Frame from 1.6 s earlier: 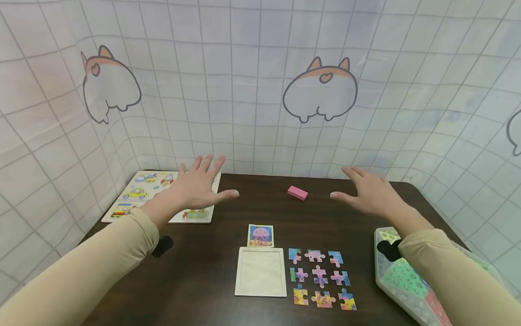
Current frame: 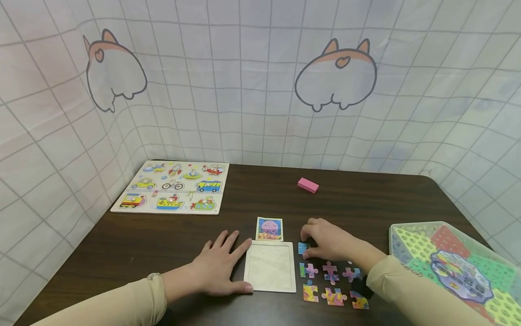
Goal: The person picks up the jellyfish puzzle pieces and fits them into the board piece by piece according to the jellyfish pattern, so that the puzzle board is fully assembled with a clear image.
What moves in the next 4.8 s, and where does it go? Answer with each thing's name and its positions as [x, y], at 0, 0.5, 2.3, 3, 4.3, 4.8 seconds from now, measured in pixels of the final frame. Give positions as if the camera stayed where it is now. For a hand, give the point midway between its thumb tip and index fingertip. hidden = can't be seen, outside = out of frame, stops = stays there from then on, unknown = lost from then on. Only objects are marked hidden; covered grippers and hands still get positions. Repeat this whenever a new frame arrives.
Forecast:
blue and pink corner puzzle piece: [304, 249] [302, 250] [255, 252] stops
right hand: [301, 247] [300, 248] [259, 247] [264, 252] [305, 238] [322, 247]

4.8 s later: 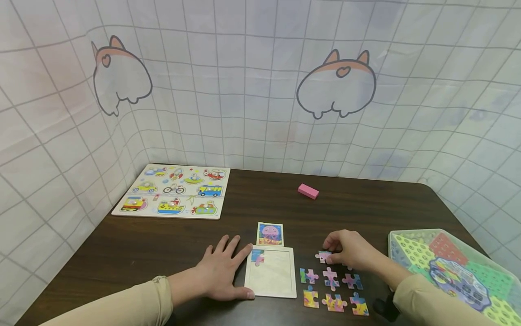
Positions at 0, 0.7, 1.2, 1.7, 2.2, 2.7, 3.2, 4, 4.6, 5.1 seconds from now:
pink jellyfish head puzzle piece: [323, 256] [324, 255] [315, 247] [292, 249] [271, 256] stops
right hand: [322, 252] [322, 252] [314, 245] [291, 242] [273, 249] [270, 251] [271, 251] stops

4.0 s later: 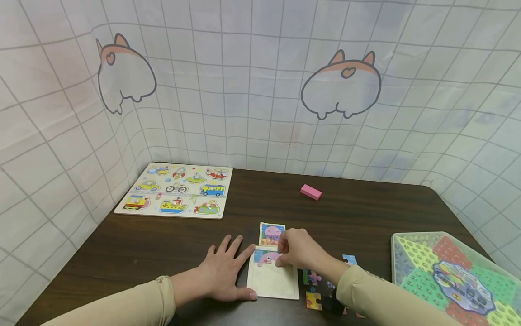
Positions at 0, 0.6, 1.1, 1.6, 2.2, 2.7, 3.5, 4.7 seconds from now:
blue and pink corner puzzle piece: [350, 260] [350, 260] [350, 260] [350, 260] [351, 262] [349, 256] [315, 245] [286, 259]
right hand: [276, 256] [276, 255] [275, 256] [314, 243] [343, 256] [341, 254] [310, 240] [286, 253]

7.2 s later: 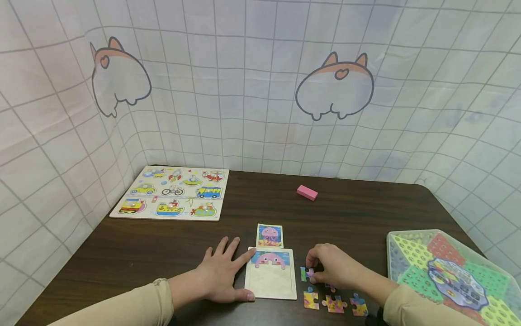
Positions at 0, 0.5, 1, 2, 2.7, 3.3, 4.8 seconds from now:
green and pink edge puzzle piece: [308, 274] [308, 275] [286, 268] [257, 271] stops
right hand: [306, 273] [306, 269] [284, 262] [259, 263] [261, 262] [265, 259] [323, 273]

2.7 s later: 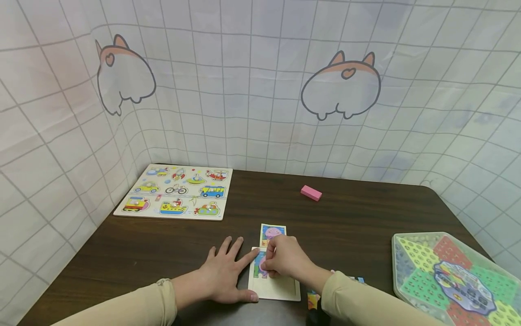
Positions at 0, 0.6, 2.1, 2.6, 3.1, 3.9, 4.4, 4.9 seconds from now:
pink jellyfish body puzzle piece: hidden hidden [333, 279] [329, 269] [313, 262] [274, 272] stops
right hand: [264, 263] [268, 259] [328, 275] [322, 265] [309, 256] [275, 265] stops

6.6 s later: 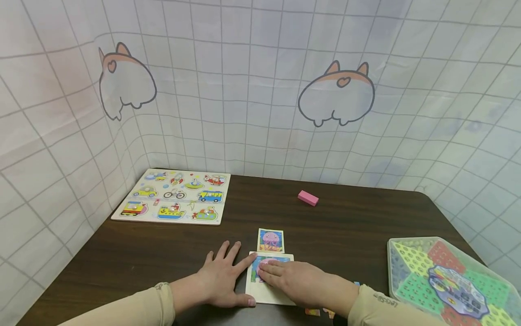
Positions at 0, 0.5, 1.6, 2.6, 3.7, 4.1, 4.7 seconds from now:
purple and blue edge puzzle piece: [356, 284] [356, 284] [356, 284] [352, 284] [308, 266] [289, 273] [283, 276]
right hand: [271, 279] [279, 276] [340, 266] [350, 280] [308, 261] [290, 265] [284, 270]

